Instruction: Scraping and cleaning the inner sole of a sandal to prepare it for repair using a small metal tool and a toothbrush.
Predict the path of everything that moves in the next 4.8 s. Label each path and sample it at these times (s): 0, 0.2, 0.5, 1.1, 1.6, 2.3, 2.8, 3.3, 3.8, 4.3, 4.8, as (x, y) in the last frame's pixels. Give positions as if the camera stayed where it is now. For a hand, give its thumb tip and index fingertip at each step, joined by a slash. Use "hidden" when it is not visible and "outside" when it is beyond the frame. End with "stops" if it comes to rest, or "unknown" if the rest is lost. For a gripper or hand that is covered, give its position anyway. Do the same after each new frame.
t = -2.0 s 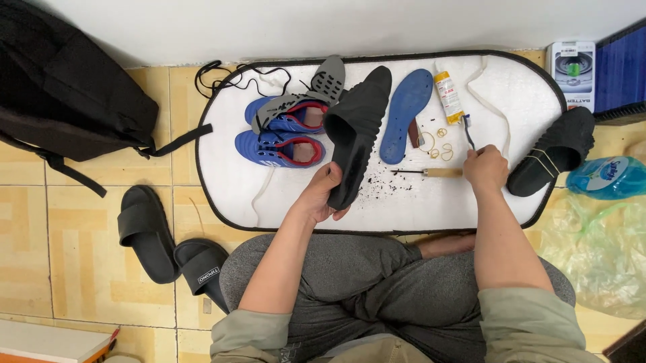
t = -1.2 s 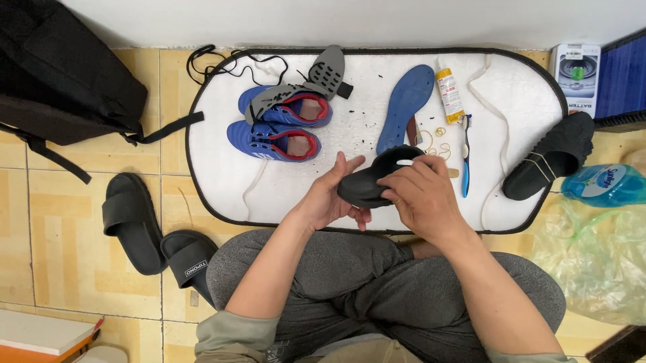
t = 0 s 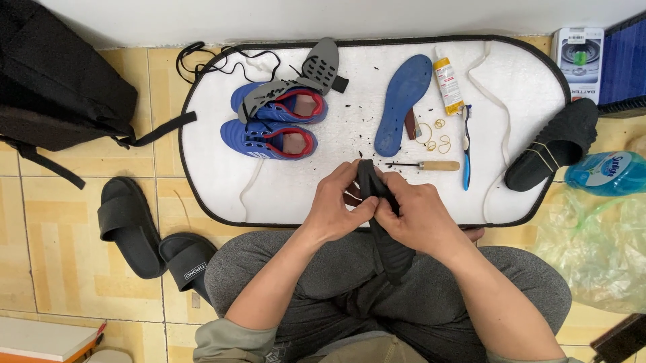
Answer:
black ridged slide sandal: (386, 222) (384, 220) (376, 161) (352, 127) (318, 110) (291, 108) (290, 107) (286, 113) (298, 110) (304, 103) (315, 111)
wooden-handled metal scraping tool: (424, 165) (424, 165) (426, 167) (428, 168) (422, 145) (379, 191) (377, 199) (369, 195) (378, 185) (417, 198) (418, 197)
left hand: (378, 198)/(374, 164) (384, 199)/(372, 159) (362, 177)/(337, 150) (362, 172)/(354, 148) (344, 163)/(333, 136) (348, 175)/(317, 136) (342, 164)/(318, 132) (341, 162)/(316, 134) (352, 162)/(324, 132) (352, 163)/(333, 128) (361, 174)/(349, 140)
right hand: (383, 202)/(377, 183) (387, 204)/(378, 175) (402, 195)/(399, 147) (442, 159)/(437, 137) (434, 161)/(436, 148) (388, 196)/(390, 197) (382, 205)/(391, 191) (377, 195)/(382, 187) (379, 188)/(383, 180) (404, 210)/(410, 198) (401, 216)/(413, 202)

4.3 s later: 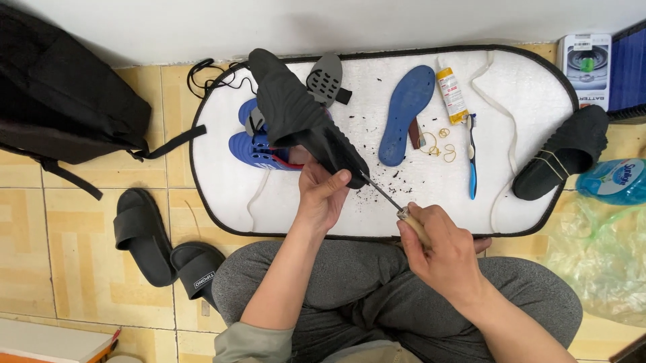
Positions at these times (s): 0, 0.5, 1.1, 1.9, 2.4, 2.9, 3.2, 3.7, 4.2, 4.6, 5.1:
black ridged slide sandal: (303, 118) (312, 126) (320, 133) (298, 128) (306, 132) (326, 139) (302, 132) (316, 138) (311, 133) (314, 135) (328, 138)
wooden-handled metal scraping tool: (401, 213) (397, 216) (393, 211) (395, 219) (392, 218) (388, 210) (391, 222) (394, 217) (392, 216) (396, 221) (392, 208)
left hand: (351, 175)/(333, 141) (359, 186)/(346, 153) (366, 190)/(349, 156) (349, 185)/(334, 151) (353, 187)/(339, 157) (368, 197)/(354, 164) (355, 191)/(339, 159) (361, 193)/(353, 161) (359, 192)/(348, 161) (362, 194)/(351, 161) (374, 196)/(357, 164)
right hand: (401, 221)/(407, 210) (399, 227)/(410, 213) (396, 217)/(399, 210) (398, 232)/(405, 218) (397, 227)/(397, 221) (387, 217)/(394, 208) (391, 229)/(398, 219) (397, 229)/(401, 215) (395, 227)/(400, 216) (400, 234)/(408, 220) (387, 214)/(396, 210)

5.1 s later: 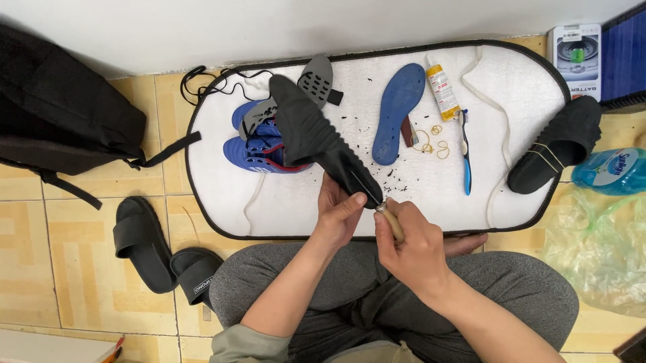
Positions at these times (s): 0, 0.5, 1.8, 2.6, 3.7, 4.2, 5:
black ridged slide sandal: (317, 139) (309, 138) (322, 120) (311, 115) (288, 127) (292, 134) (290, 135)
wooden-handled metal scraping tool: (382, 207) (383, 215) (394, 195) (392, 207) (389, 215) (386, 216) (383, 210)
left hand: (365, 196)/(348, 165) (356, 191)/(341, 164) (360, 180)/(332, 148) (351, 177)/(325, 146) (338, 180)/(324, 150) (344, 185)/(331, 158) (349, 182)/(329, 156)
right hand: (377, 213)/(386, 209) (381, 223)/(390, 216) (394, 200)/(399, 192) (393, 212)/(398, 203) (388, 220)/(394, 215) (385, 223)/(391, 215) (380, 217)/(387, 209)

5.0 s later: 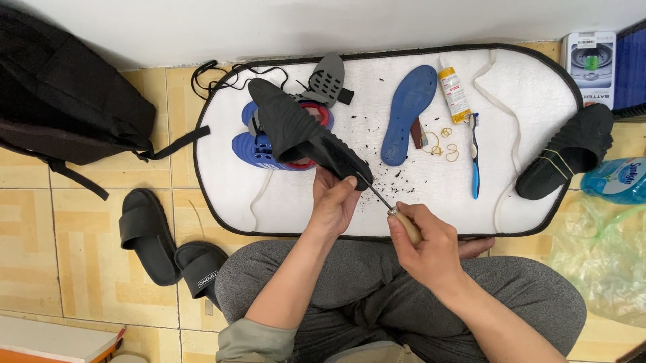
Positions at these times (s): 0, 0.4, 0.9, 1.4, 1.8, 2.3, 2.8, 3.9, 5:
wooden-handled metal scraping tool: (393, 211) (392, 211) (393, 209) (392, 210) (390, 217) (393, 222) (394, 220) (392, 218) (398, 224)
right hand: (390, 218)/(397, 210) (393, 218)/(397, 211) (394, 216)/(396, 211) (395, 215)/(396, 211) (393, 225)/(399, 211) (398, 231)/(406, 221) (397, 232)/(403, 220) (395, 229)/(403, 218) (402, 236)/(410, 223)

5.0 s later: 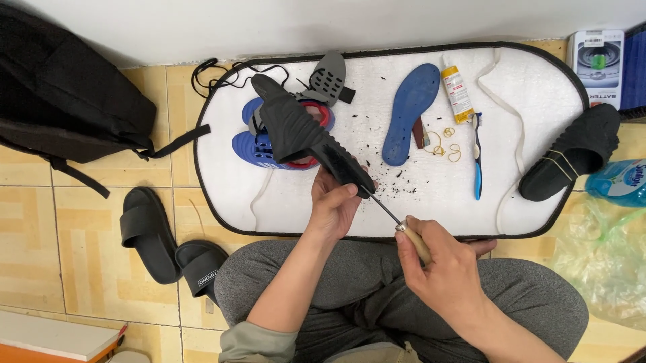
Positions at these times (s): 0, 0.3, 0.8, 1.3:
right hand: (404, 238)/(412, 225) (400, 234)/(408, 222) (395, 226)/(402, 213) (394, 221)/(402, 208)

